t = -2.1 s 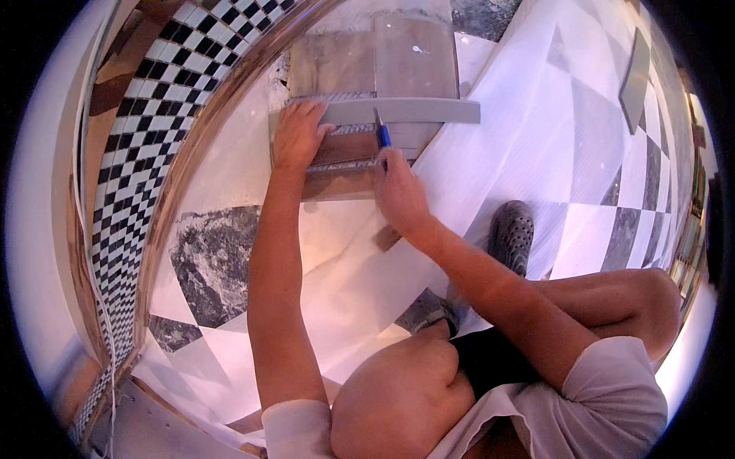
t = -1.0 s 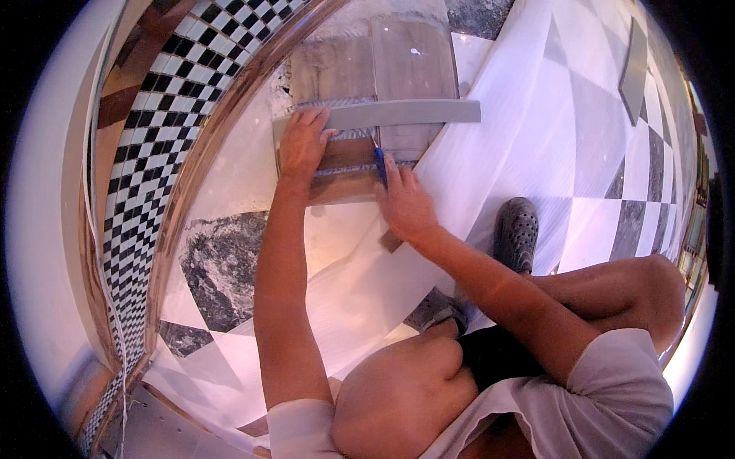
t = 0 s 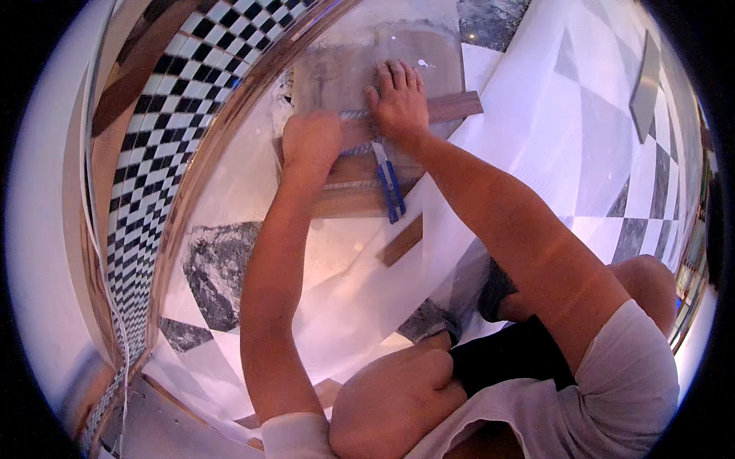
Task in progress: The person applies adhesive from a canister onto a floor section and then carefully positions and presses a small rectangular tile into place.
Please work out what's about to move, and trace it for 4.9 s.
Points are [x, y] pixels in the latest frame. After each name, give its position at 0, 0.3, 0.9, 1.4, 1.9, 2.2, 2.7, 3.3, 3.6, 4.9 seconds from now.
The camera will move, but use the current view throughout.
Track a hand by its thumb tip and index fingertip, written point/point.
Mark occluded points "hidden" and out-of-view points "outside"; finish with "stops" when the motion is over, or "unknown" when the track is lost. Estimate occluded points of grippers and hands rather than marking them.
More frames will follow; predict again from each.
long wood-look plank strip: [367, 126] [359, 131] [342, 101] [340, 151] [337, 161] [346, 148] [457, 223] [530, 172] [515, 180] [435, 163]
short wood-look plank piece: hidden hidden hidden hidden hidden hidden hidden [330, 240] [315, 167] [317, 163]
left hand: [341, 124]/[324, 129] [343, 127]/[324, 134] [310, 137]/[290, 152] [298, 149]/[307, 149] [318, 154]/[297, 133] [319, 174]/[297, 146] [343, 246]/[347, 229] [333, 208]/[317, 192] [320, 168]/[306, 137] [391, 172]/[385, 128]
right hand: [370, 87]/[382, 63] [365, 86]/[377, 62] [374, 98]/[383, 79] [314, 135]/[318, 129] [329, 170]/[327, 130] [359, 178]/[343, 126] [540, 218]/[482, 214] [581, 164]/[515, 186] [538, 177]/[492, 162] [459, 157]/[454, 153]

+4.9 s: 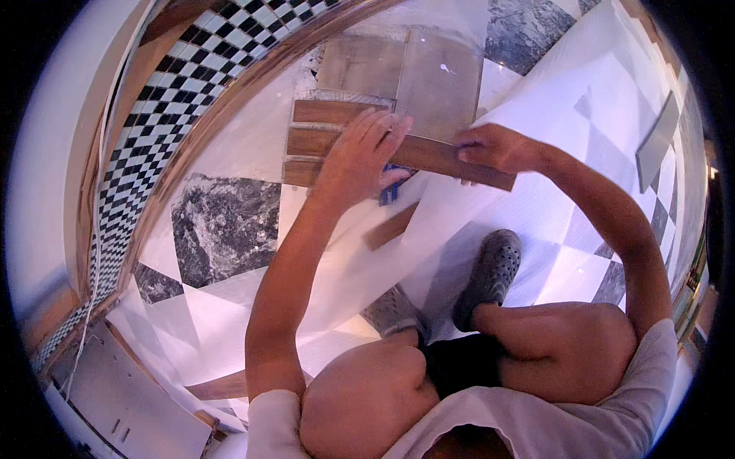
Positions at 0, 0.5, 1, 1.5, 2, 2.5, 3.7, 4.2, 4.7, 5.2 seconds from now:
blue utility knife: [388, 190] [387, 157] [443, 164] [445, 158] [437, 148] [435, 119] [427, 136] [435, 163] [431, 169] [431, 169]
long wood-look plank strip: [436, 157] [359, 132] [376, 129] [359, 119] [354, 117] [366, 117] [395, 122] [391, 118] [414, 127] [391, 139]
left hand: [394, 158]/[397, 115] [329, 171]/[313, 146] [340, 154]/[330, 126] [347, 134]/[347, 104] [340, 130]/[340, 102] [359, 131]/[359, 102] [392, 139]/[386, 109] [390, 135]/[381, 109] [404, 141]/[381, 138] [407, 141]/[378, 144]
right hand: [459, 154]/[456, 153] [382, 193]/[381, 179] [436, 182]/[442, 171] [446, 172]/[447, 151] [435, 168]/[445, 140] [436, 137]/[440, 143] [428, 158]/[436, 156] [439, 181]/[448, 175] [436, 133]/[443, 115] [417, 139]/[427, 125]

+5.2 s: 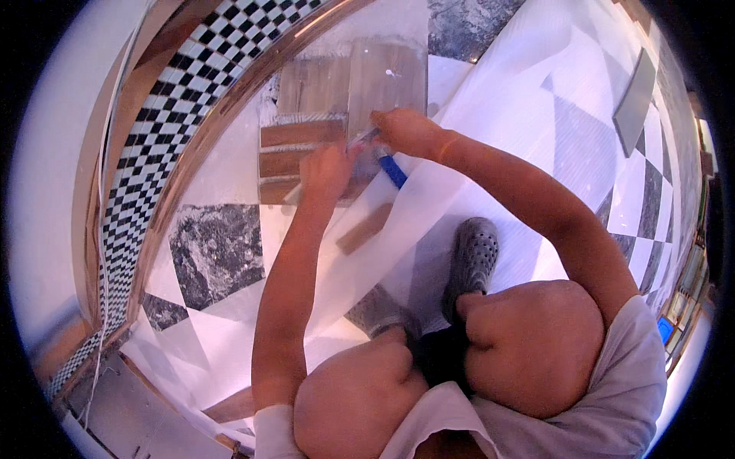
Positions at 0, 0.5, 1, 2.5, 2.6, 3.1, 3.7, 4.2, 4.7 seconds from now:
blue utility knife: [390, 170] [390, 170] [390, 170] [390, 165] [392, 165] [409, 152] [419, 142] [440, 70] hidden
long wood-look plank strip: [350, 149] [318, 164] [314, 152] [307, 132] [304, 132] [304, 132] [304, 132] hidden hidden
small pointed plank offcut with grey back: [364, 228] [364, 228] [364, 228] [364, 228] [364, 228] [377, 219] [333, 186] [335, 56] hidden
left hand: [364, 148]/[340, 155] [358, 137]/[333, 147] [329, 135]/[308, 145] [320, 160]/[315, 141] [338, 192]/[332, 179] [373, 240]/[364, 215] [337, 203]/[339, 208] [319, 102]/[318, 95] unknown
right hand: [374, 144]/[382, 130] [363, 148]/[373, 131] [364, 96]/[370, 95] [392, 181]/[407, 164] [395, 179]/[409, 163] [406, 164]/[419, 147] [416, 128]/[410, 141] [415, 51]/[404, 68] unknown

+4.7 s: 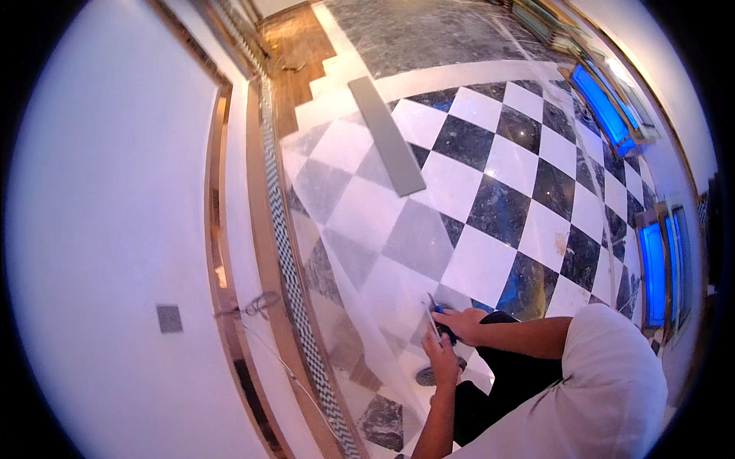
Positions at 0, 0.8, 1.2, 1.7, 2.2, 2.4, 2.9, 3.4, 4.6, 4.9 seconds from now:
blue utility knife: [441, 321] [512, 140] [486, 59] [440, 5] outside [427, 6] outside outside hidden hidden
small pointed plank offcut with grey back: [432, 325] [500, 139] [469, 53] [424, 1] outside outside outside outside outside outside
left hand: [445, 333]/[431, 324] [492, 164]/[502, 164] [475, 57]/[484, 66] [435, 9]/[429, 14] outside/[396, 3] outside outside outside outside outside
right hand: [436, 315]/[434, 321] [506, 128]/[493, 139] [479, 44]/[470, 56] outside/[430, 6] outside [423, 7]/[427, 9] outside outside outside outside

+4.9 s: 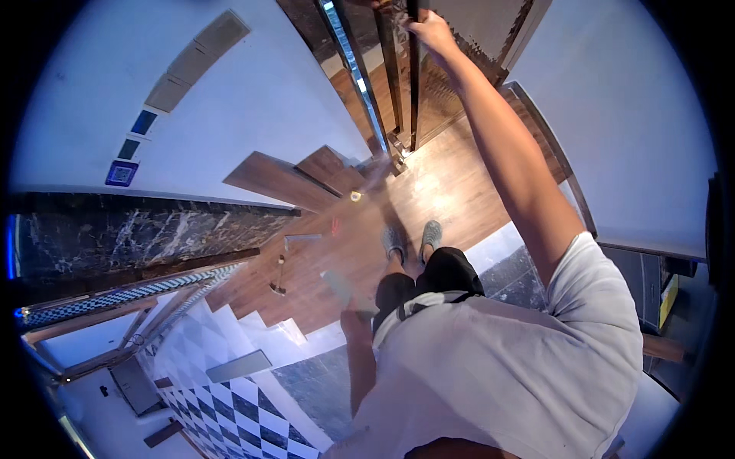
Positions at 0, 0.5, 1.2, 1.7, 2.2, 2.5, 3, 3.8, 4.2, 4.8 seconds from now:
small pointed plank offcut with grey back: [345, 293] [382, 208] [424, 103] [364, 71] [327, 46] [294, 27] [238, 44] [170, 56] [163, 70] hidden
copper-coloured door with porthole: [454, 63] [568, 111] [590, 150] hidden hidden hidden hidden hidden hidden hidden
left hand: [358, 300]/[362, 296] [384, 213]/[388, 213] [429, 103]/[427, 109] [371, 69]/[371, 77] [329, 45]/[335, 48] [293, 26]/[303, 29] [236, 46]/[244, 50] [184, 110]/[186, 107] [178, 106]/[181, 103] [136, 165]/[138, 164]
right hand: [409, 20]/[416, 16] [602, 161]/[600, 160] [522, 207]/[516, 199] [513, 75]/[511, 77] [406, 0]/[405, 2] [305, 13]/[308, 17] [241, 40]/[242, 43] [171, 56]/[173, 55] [165, 70]/[167, 68] [165, 112]/[167, 111]

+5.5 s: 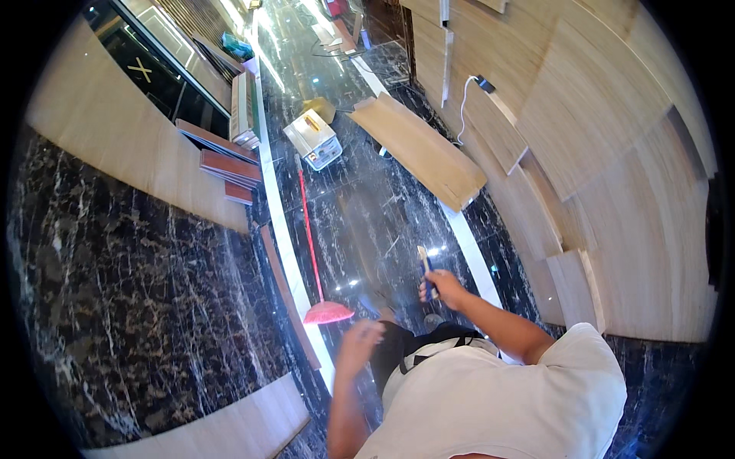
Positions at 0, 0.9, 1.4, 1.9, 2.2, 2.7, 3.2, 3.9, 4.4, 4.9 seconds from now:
blue utility knife: [428, 275] [427, 120] [423, 78] [365, 43] [319, 36] hidden hidden [329, 70] [307, 59] [289, 31]
adhesive canister with long nozzle: [365, 39] [365, 39] [365, 39] [365, 39] [365, 39] [365, 39] [370, 36] [317, 5] [288, 18] [298, 27]
left hand: [380, 327]/[383, 328] outside outside [313, 20]/[314, 23] [324, 33]/[327, 38] [330, 46]/[329, 50] [336, 56]/[334, 60] [334, 67]/[330, 72] [312, 55]/[315, 56] [285, 28]/[286, 31]
right hand: [430, 274]/[428, 280] [453, 178]/[459, 188] [420, 79]/[422, 86] [367, 42]/[365, 46] [323, 32]/[321, 37] [365, 40]/[369, 41] [370, 41]/[377, 38] [322, 12]/[322, 7] [295, 22]/[285, 22] [305, 29]/[292, 32]

